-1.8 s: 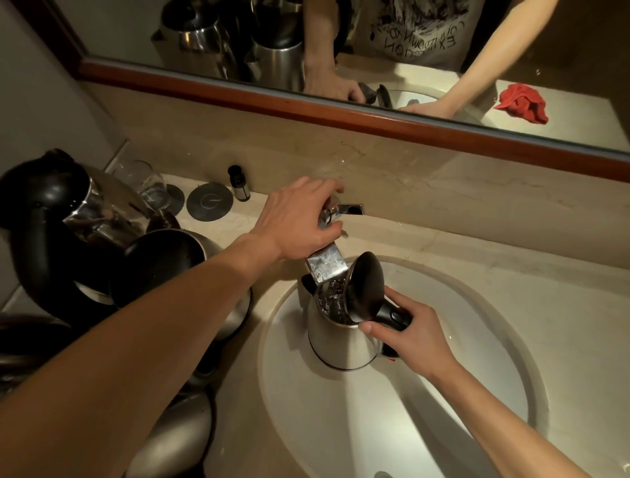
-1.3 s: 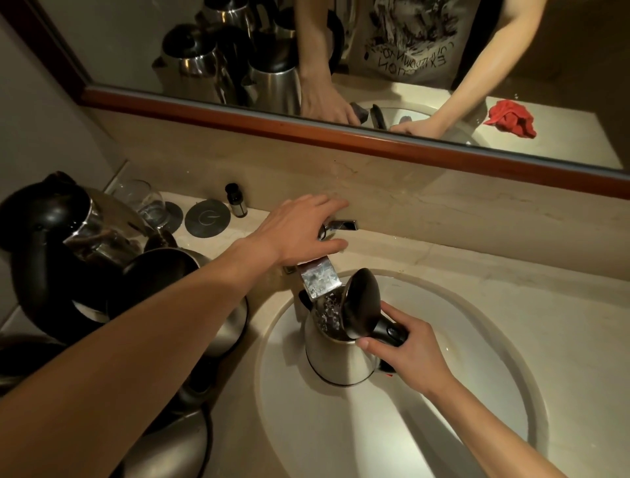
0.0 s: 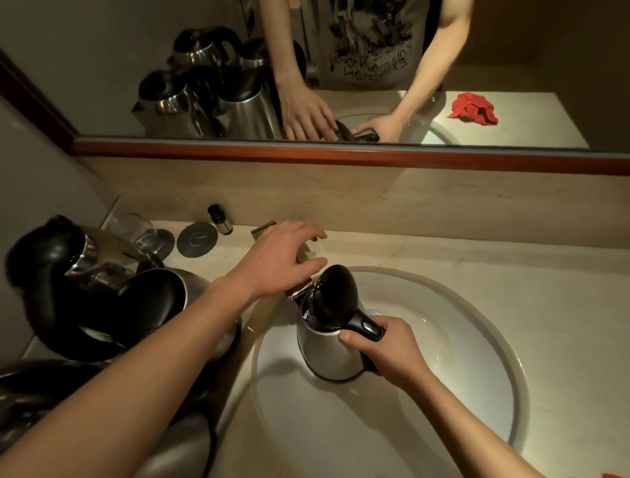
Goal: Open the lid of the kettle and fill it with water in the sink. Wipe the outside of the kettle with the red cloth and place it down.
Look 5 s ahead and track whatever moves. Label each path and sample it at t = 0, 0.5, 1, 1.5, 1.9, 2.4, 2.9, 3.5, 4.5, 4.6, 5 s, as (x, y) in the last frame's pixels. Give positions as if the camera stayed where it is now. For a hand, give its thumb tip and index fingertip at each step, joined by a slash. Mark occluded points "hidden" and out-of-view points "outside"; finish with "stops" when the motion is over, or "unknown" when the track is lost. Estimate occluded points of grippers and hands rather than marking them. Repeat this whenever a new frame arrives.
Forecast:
steel kettle with black lid and handle: (333, 330) (437, 344) hidden hidden outside hidden hidden hidden hidden hidden outside
red cloth: (613, 475) (613, 475) (613, 475) (613, 475) outside outside outside outside outside outside (597, 419)
left hand: (327, 256)/(326, 235) (419, 311)/(428, 240) outside outside outside outside unknown
right hand: (342, 335)/(372, 348) (442, 341)/(460, 363) outside outside unknown

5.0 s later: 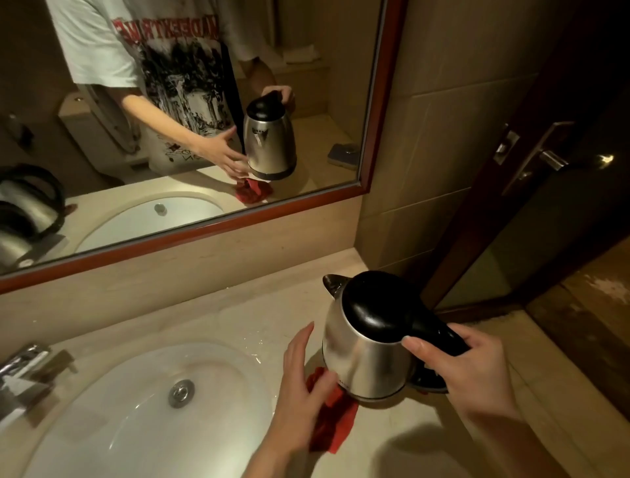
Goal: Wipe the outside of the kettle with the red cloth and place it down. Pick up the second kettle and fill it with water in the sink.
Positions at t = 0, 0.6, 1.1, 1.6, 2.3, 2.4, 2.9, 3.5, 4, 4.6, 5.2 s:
steel kettle with black lid and handle: (372, 335) (347, 287) (340, 274) stops
steel kettle with black lid and handle: hidden hidden hidden hidden outside outside outside outside outside (95, 466) (78, 447)
left hand: (344, 370)/(316, 323) (351, 303)/(322, 245) (340, 285)/(318, 236) (340, 281)/(310, 236) outside outside outside outside outside outside (26, 360)/(39, 356)
right hand: (405, 347)/(418, 347) (364, 283)/(380, 292) (354, 266)/(369, 276) (355, 266)/(371, 260) (121, 474)/(159, 401) outside/(89, 431) outside outside outside outside (35, 454)/(55, 445)

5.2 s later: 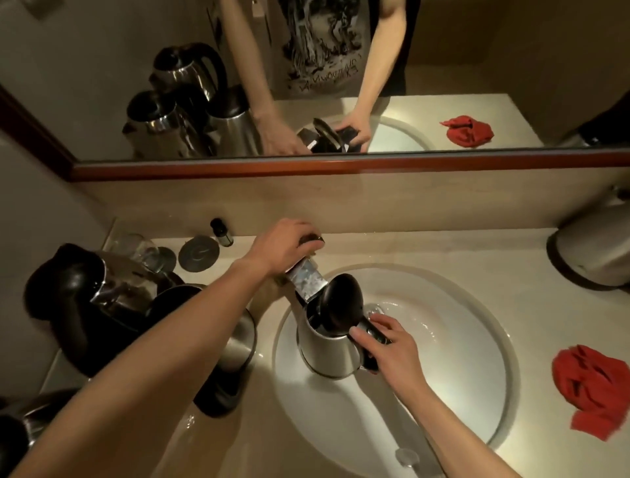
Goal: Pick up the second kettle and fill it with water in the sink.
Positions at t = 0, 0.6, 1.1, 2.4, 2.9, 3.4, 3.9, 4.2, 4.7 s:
left hand: (324, 240)/(318, 240) (332, 226)/(314, 231) (323, 252)/(313, 226) stops
right hand: (345, 326)/(355, 325) (351, 322)/(357, 305) (353, 321)/(354, 303) (354, 320)/(381, 341) (353, 317)/(381, 335) (355, 320)/(382, 338) (355, 318)/(382, 336) stops

